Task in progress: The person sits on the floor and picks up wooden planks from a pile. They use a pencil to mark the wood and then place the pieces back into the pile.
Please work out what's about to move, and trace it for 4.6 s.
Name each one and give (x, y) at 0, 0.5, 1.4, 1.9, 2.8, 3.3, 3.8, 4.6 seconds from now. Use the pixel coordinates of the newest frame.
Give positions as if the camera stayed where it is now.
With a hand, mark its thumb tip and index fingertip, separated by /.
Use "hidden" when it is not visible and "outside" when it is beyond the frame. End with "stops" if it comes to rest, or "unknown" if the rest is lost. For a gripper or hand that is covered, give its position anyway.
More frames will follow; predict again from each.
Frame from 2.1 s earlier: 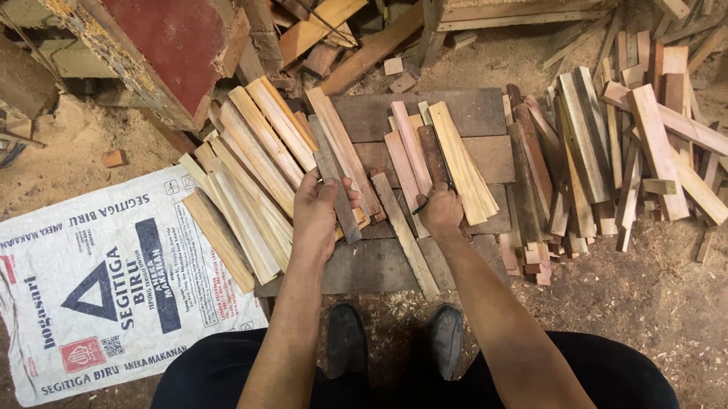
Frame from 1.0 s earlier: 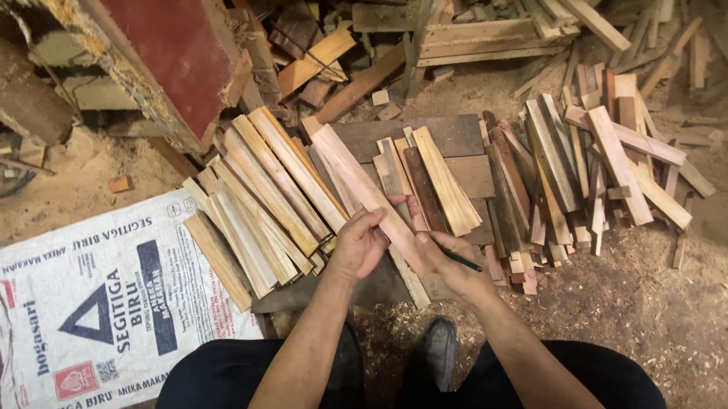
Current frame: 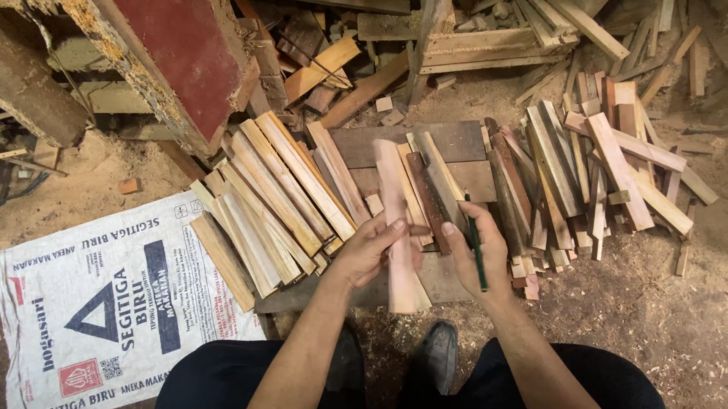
green pencil: (477, 244) (464, 242) (457, 270) (462, 267) (454, 250) (460, 245) (525, 251) (473, 224)
thin dark gray template strip: (444, 184) (437, 186) (402, 230) (398, 227) (396, 232) (394, 234) (365, 217) (421, 253)
long pink wooden plank: (397, 225) (379, 238) (382, 216) (385, 214) (379, 220) (379, 221) (359, 206) (407, 235)
left hand: (403, 225)/(412, 213) (413, 248)/(422, 218) (414, 239)/(411, 214) (407, 232)/(403, 208) (429, 263)/(405, 268) (417, 253)/(417, 231) (367, 223)/(367, 198) (422, 267)/(421, 261)
right hand: (449, 223)/(461, 205) (445, 224)/(457, 206) (441, 255)/(444, 240) (439, 251)/(448, 236) (405, 220)/(388, 225) (408, 222)/(401, 242) (471, 226)/(453, 241) (422, 221)/(411, 228)

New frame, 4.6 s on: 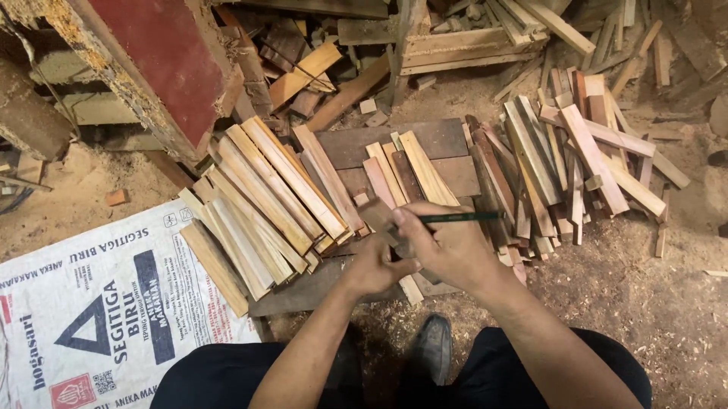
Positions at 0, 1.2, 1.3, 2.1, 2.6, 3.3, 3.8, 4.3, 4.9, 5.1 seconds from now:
green pencil: (453, 217) (415, 254) (403, 241) (362, 212) (379, 218) (400, 225) (463, 245) (441, 261) stops
thin dark gray template strip: (407, 250) (389, 223) (376, 216) (310, 189) (382, 199) (386, 205) (422, 183) (389, 219) (383, 217) (383, 217)
long pink wooden plank: (392, 233) (348, 195) (342, 191) (322, 176) (310, 169) stops
pink wooden plank: (379, 184) (379, 184) (379, 184) (379, 184) (379, 184) (373, 190) (381, 208) (371, 208) stops
left hand: (409, 263)/(408, 258) (388, 225)/(376, 227) (367, 227)/(366, 223) (316, 201)/(291, 190) (374, 216)/(366, 197) (372, 221)/(369, 210) (388, 220)/(381, 201) (401, 228)/(390, 196) (389, 220)/(378, 194) (393, 220)/(382, 195)
right hand: (405, 217)/(395, 225) (393, 235)/(393, 228) (385, 224)/(385, 217) (351, 207)/(346, 199) (383, 225)/(385, 214) (396, 228)/(399, 225) (430, 225)/(434, 213) (418, 247)/(421, 227) (419, 243)/(427, 228) (419, 242)/(427, 229)

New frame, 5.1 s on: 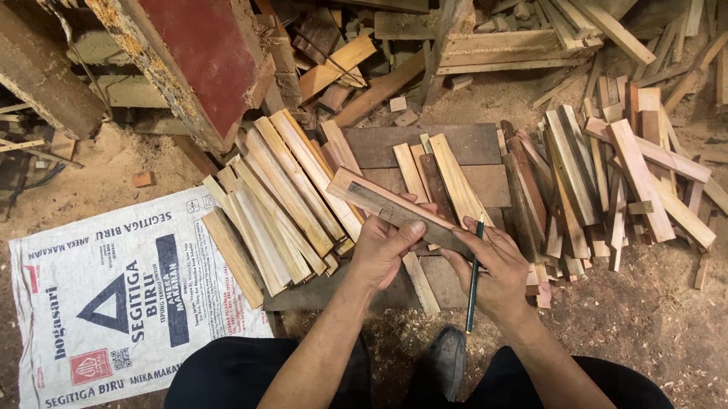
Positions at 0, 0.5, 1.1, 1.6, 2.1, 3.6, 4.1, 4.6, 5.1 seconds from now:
green pencil: (474, 274) (486, 269) (473, 239) (483, 245) (529, 262) (461, 267) (428, 221) (388, 204) (395, 212)
thin dark gray template strip: (412, 219) (404, 218) (411, 229) (409, 227) (385, 212) (406, 225) (337, 204) (327, 201) (334, 194)
pink wooden plank: (400, 208) (400, 206) (403, 221) (410, 218) (403, 211) (401, 211) (373, 188) (342, 170) (350, 167)
left hand: (424, 225)/(414, 197) (420, 220)/(408, 196) (441, 258)/(433, 238) (436, 248)/(428, 228) (393, 214)/(385, 190) (413, 223)/(394, 214) (334, 198)/(329, 186) (320, 199)/(304, 189) (331, 196)/(313, 179)
right hand: (448, 248)/(458, 236) (460, 243)/(471, 217) (436, 207)/(411, 214) (444, 217)/(429, 234) (483, 233)/(467, 245) (429, 247)/(430, 238) (402, 210)/(402, 206) (368, 198)/(368, 195) (384, 198)/(386, 191)

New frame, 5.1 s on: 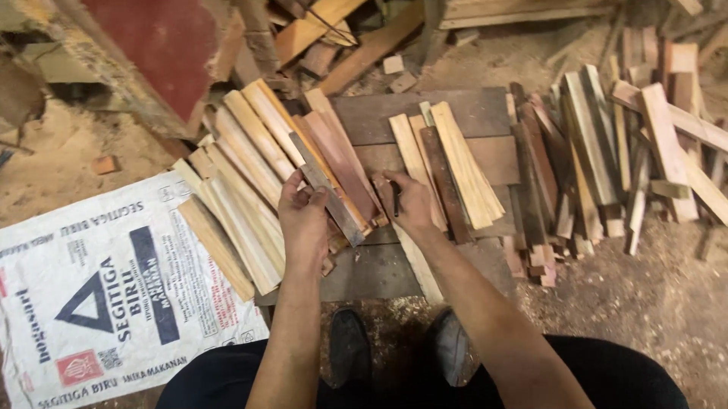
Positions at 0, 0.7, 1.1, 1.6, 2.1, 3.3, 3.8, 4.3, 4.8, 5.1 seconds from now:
green pencil: (396, 200) (477, 206) (493, 261) (517, 248) (498, 245) (529, 263) (515, 282) (502, 278) (570, 262) (558, 272)
thin dark gray template strip: (326, 189) (406, 216) (429, 211) (495, 175) (467, 174) (421, 223) (429, 238) (421, 237) (403, 223) (408, 226)
yellow wooden plank: (462, 164) (456, 159) (402, 202) (419, 234) (406, 227) (389, 209) (405, 225) (392, 225) (377, 208) (382, 209)
left hand: (324, 192)/(301, 171) (399, 207)/(402, 198) (406, 205)/(415, 201) (420, 229)/(422, 213) (450, 250)/(450, 210) (407, 227)/(402, 192) (456, 263)/(450, 239) (447, 262)/(444, 233) (385, 223)/(380, 193) (392, 226)/(385, 195)
right hand: (383, 185)/(385, 176) (458, 211)/(464, 203) (449, 237)/(446, 236) (475, 223)/(494, 204) (468, 222)/(485, 200) (485, 253)/(499, 226) (465, 245)/(436, 235) (446, 246)/(434, 270) (514, 233)/(493, 245) (513, 240)/(498, 246)

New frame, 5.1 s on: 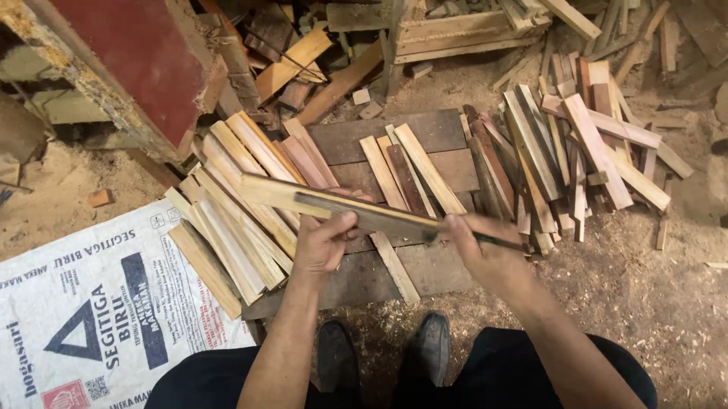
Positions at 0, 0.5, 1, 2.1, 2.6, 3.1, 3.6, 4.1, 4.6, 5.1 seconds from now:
green pencil: (489, 239) (445, 217) (446, 228) (382, 204) (350, 202) (376, 241) (393, 213) (411, 210) (433, 207) (444, 229)
thin dark gray template strip: (367, 217) (407, 250) (376, 225) (307, 207) (300, 202) (338, 199) (382, 193) (400, 193) (404, 195) (411, 171)
yellow wooden plank: (344, 203) (380, 224) (350, 213) (335, 187) (311, 174) (312, 163) (349, 163) stops
pale pink plank with dark brown face: (407, 181) (407, 181) (407, 181) (407, 181) (407, 181) (407, 181) (407, 181) (392, 166) (379, 177) (372, 238)
left hand: (354, 217)/(347, 192) (408, 258)/(405, 238) (394, 247)/(390, 219) (296, 201)/(282, 193) (290, 198)/(278, 192) (331, 204)/(320, 188) (354, 217)/(343, 198) (354, 215)/(346, 196) (367, 208)/(362, 197) (391, 239)/(396, 225)
right hand: (450, 216)/(441, 224) (399, 211)/(395, 230) (397, 215)/(384, 225) (357, 200)/(356, 196) (333, 192)/(333, 192) (347, 230)/(354, 204) (383, 206)/(390, 202) (393, 210)/(405, 204) (398, 209)/(406, 214) (419, 206)/(424, 187)

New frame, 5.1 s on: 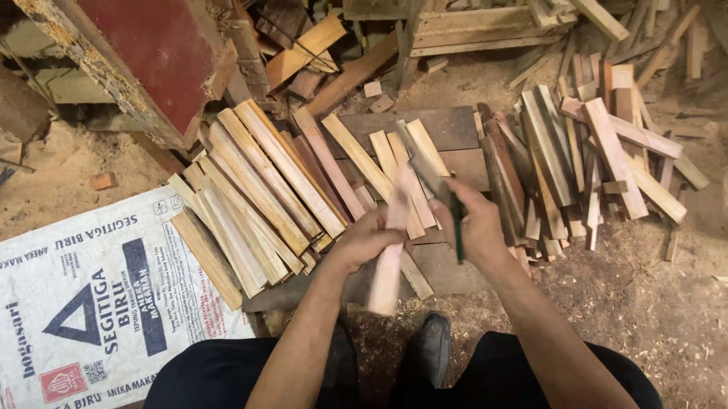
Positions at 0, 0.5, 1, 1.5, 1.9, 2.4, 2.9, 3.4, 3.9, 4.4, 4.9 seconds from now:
green pencil: (457, 229) (459, 241) (444, 252) (454, 246) (464, 250) (464, 251) (460, 252) (475, 249) (468, 244) (477, 244) (501, 245)
thin dark gray template strip: (427, 168) (440, 194) (399, 213) (386, 207) (377, 201) (376, 203) (372, 202) (397, 216) (397, 219) (379, 216) (354, 204)
pale pink plank with dark brown face: (394, 239) (374, 209) (367, 201) (363, 197) (364, 193) (354, 195) (352, 195) (377, 205) (379, 205) (358, 202) (342, 199)
left hand: (402, 237)/(407, 222) (406, 225)/(410, 217) (418, 231)/(408, 200) (385, 213)/(376, 190) (379, 206)/(373, 182) (381, 208)/(377, 185) (380, 208)/(375, 186) (424, 248)/(413, 236) (420, 252)/(418, 237) (395, 229)/(392, 202) (362, 208)/(360, 186)
right hand: (433, 204)/(439, 185) (436, 212)/(449, 192) (423, 238)/(424, 219) (431, 232)/(438, 212) (440, 228)/(447, 215) (442, 230)/(450, 216) (437, 231)/(445, 212) (429, 213)/(401, 208) (415, 206)/(397, 215) (431, 213)/(417, 224) (451, 218)/(438, 231)

